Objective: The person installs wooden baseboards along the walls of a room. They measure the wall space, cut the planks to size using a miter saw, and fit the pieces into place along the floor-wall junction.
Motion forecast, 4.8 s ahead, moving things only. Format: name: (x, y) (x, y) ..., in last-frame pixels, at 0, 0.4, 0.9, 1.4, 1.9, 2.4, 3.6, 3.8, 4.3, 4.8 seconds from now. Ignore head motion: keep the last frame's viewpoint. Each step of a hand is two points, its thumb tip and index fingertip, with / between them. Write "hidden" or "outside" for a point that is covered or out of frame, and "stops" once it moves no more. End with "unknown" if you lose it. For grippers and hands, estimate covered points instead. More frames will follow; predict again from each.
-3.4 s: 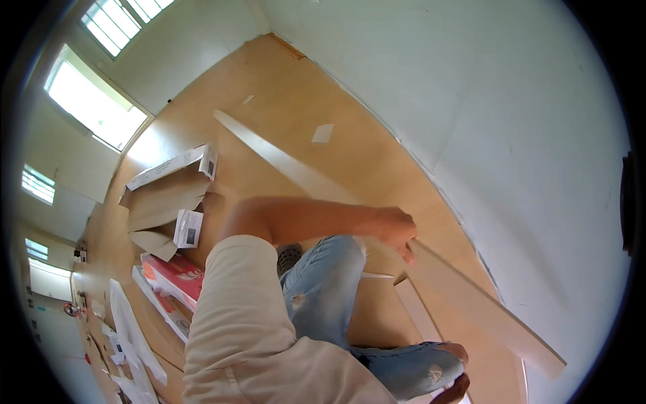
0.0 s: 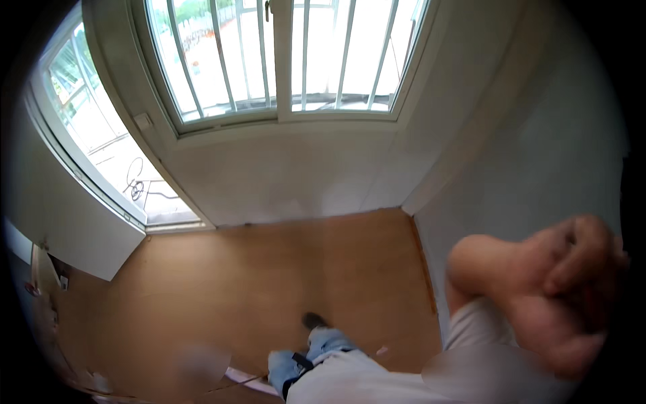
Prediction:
light wood baseboard plank: hidden (38, 294) (63, 244) (79, 214) (92, 196) (108, 190) (94, 169) stops
right hand: (559, 200)/(560, 197) (257, 277)/(258, 277) (268, 286)/(269, 286) (192, 239)/(195, 243) (149, 205)/(152, 208) (176, 192)/(177, 194) (139, 142)/(142, 143) (135, 129)/(136, 130) (130, 126)/(131, 127) (105, 126)/(106, 127)

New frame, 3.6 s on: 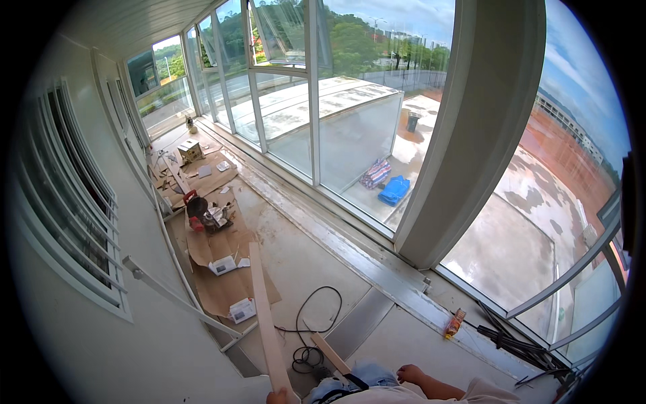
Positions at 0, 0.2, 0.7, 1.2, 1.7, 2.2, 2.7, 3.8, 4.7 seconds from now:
light wood baseboard plank: (268, 338) (268, 320) (266, 265) (260, 238) (248, 225) (251, 211) (261, 236) (236, 245) (234, 237)
left hand: (282, 389)/(284, 389) (279, 365)/(270, 372) (285, 304)/(275, 312) (282, 269)/(277, 275) (269, 250)/(267, 251) (267, 228)/(267, 229) (278, 255)/(276, 256) (238, 248)/(238, 249) (223, 223)/(221, 224)
right hand: (397, 375)/(397, 375) (405, 329)/(403, 331) (383, 260)/(382, 262) (329, 188)/(330, 191) (304, 172)/(306, 174) (239, 172)/(238, 175) (239, 207)/(237, 207) (219, 198)/(218, 198) (182, 205)/(182, 205)

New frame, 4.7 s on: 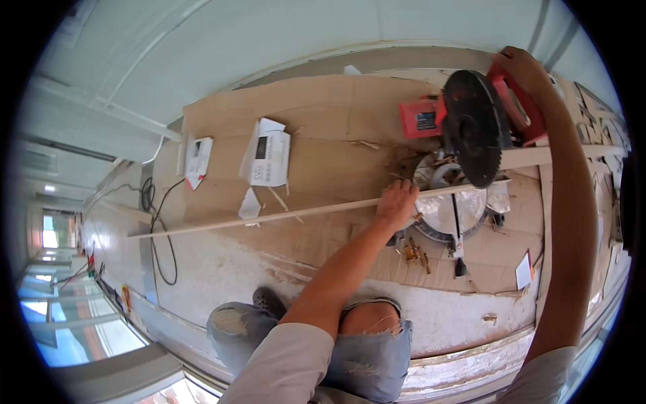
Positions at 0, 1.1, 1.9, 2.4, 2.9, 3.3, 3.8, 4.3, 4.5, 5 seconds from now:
light wood baseboard plank: (328, 209) (361, 202) (358, 201) (356, 203) (353, 202) (352, 201) (352, 203) (348, 203) (345, 203) (337, 203)
red and black miter saw: (472, 131) (467, 131) (474, 134) (476, 136) (486, 157) (486, 162) (486, 164) (487, 173) (485, 185) (479, 202)
left hand: (410, 199)/(412, 194) (408, 198)/(408, 194) (417, 201)/(412, 196) (416, 200)/(413, 193) (418, 199)/(414, 191) (418, 201)/(415, 192) (419, 206)/(416, 192) stops
right hand: (495, 54)/(501, 63) (499, 65)/(495, 63) (504, 60)/(511, 66) (506, 66)/(515, 75) (530, 107)/(529, 108) (533, 118)/(533, 117) (534, 122)/(533, 118) (539, 149)/(539, 142) (536, 184)/(540, 172) (523, 232)/(532, 218)

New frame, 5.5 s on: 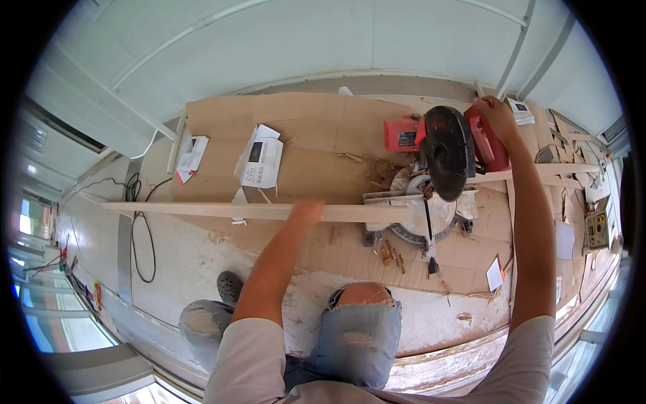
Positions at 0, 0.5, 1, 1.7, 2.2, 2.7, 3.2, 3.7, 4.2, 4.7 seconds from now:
light wood baseboard plank: (278, 212) (214, 214) (124, 244) (56, 210) (32, 195) (36, 219) (30, 213) (31, 190) (41, 165) (56, 126)
red and black miter saw: (446, 154) (459, 144) (364, 96) (364, 96) (364, 96) (364, 96) hidden hidden hidden hidden
left hand: (319, 217)/(317, 210) (329, 222)/(328, 215) (220, 324)/(216, 289) (40, 249)/(47, 250) (31, 219)/(35, 220) (39, 232)/(43, 227) (27, 231)/(31, 229) (17, 209)/(20, 210) (33, 167)/(37, 166) (43, 136)/(46, 137)
right hand: (476, 100)/(478, 106) (492, 95)/(497, 94) (166, 231)/(185, 232) (38, 229)/(52, 222) (25, 189)/(33, 179) (28, 212)/(35, 207) (26, 198)/(31, 197) (43, 174)/(45, 173) (51, 150)/(52, 156) (68, 115)/(67, 117)

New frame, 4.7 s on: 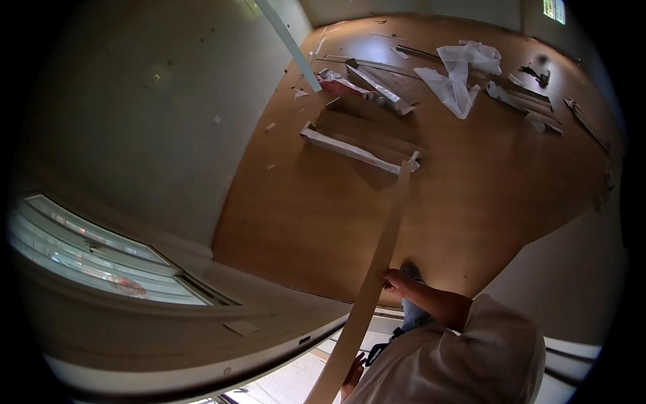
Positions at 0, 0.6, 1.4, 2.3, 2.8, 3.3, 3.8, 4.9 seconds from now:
light wood baseboard plank: (365, 308) (335, 234) (287, 162) (255, 142) (221, 123) (226, 113) (246, 111) (266, 84)
left hand: (353, 358)/(349, 348) (350, 277)/(349, 275) (293, 184)/(304, 186) (241, 165)/(249, 163) (219, 127)/(221, 128) (224, 116)/(227, 117) (242, 121)/(243, 124) (261, 92)/(263, 93)
right hand: (379, 271)/(378, 275) (336, 226)/(340, 226) (287, 152)/(289, 151) (262, 132)/(263, 131) (241, 111)/(242, 113) (248, 53)/(247, 54) (229, 28)/(229, 27) (270, 20)/(269, 20)

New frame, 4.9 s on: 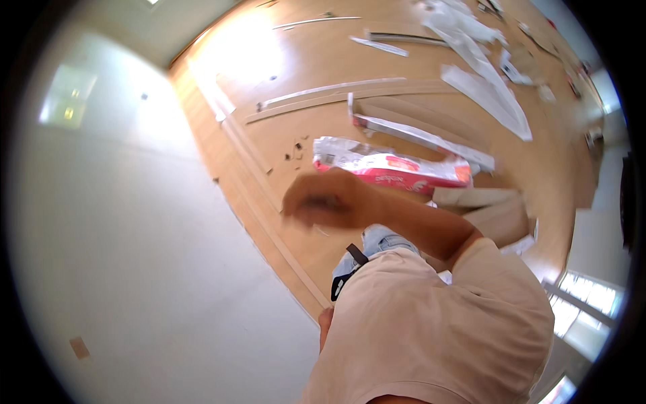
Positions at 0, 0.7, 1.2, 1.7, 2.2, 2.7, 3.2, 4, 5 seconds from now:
light wood baseboard plank: (301, 275) (286, 273) (262, 233) (302, 270) stops
light wood baseboard plank: (343, 98) (343, 98) (343, 98) (343, 98) (332, 105) (338, 118) (350, 126) (226, 133) (247, 370)
left hand: (334, 306)/(334, 303) (305, 290)/(310, 290) (276, 281)/(280, 280) (315, 217)/(320, 232) (315, 180)/(319, 196) (324, 189)/(327, 205) (343, 187)/(335, 198) (262, 126)/(269, 132) outside
right hand: (314, 213)/(307, 213) (346, 189)/(348, 192) (331, 171)/(334, 174) (315, 124)/(319, 125) (296, 109)/(297, 105) (305, 120)/(303, 114) (307, 126)/(299, 118) (184, 157)/(177, 155) (332, 202)/(330, 192)

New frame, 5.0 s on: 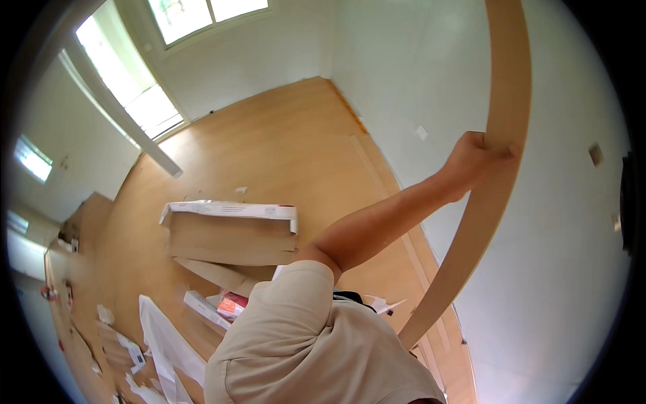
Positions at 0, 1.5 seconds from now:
light wood baseboard plank: (495, 182) (186, 127)
left hand: (515, 149)/(507, 157) (167, 68)/(169, 69)
right hand: (402, 345)/(401, 351) (254, 101)/(262, 100)

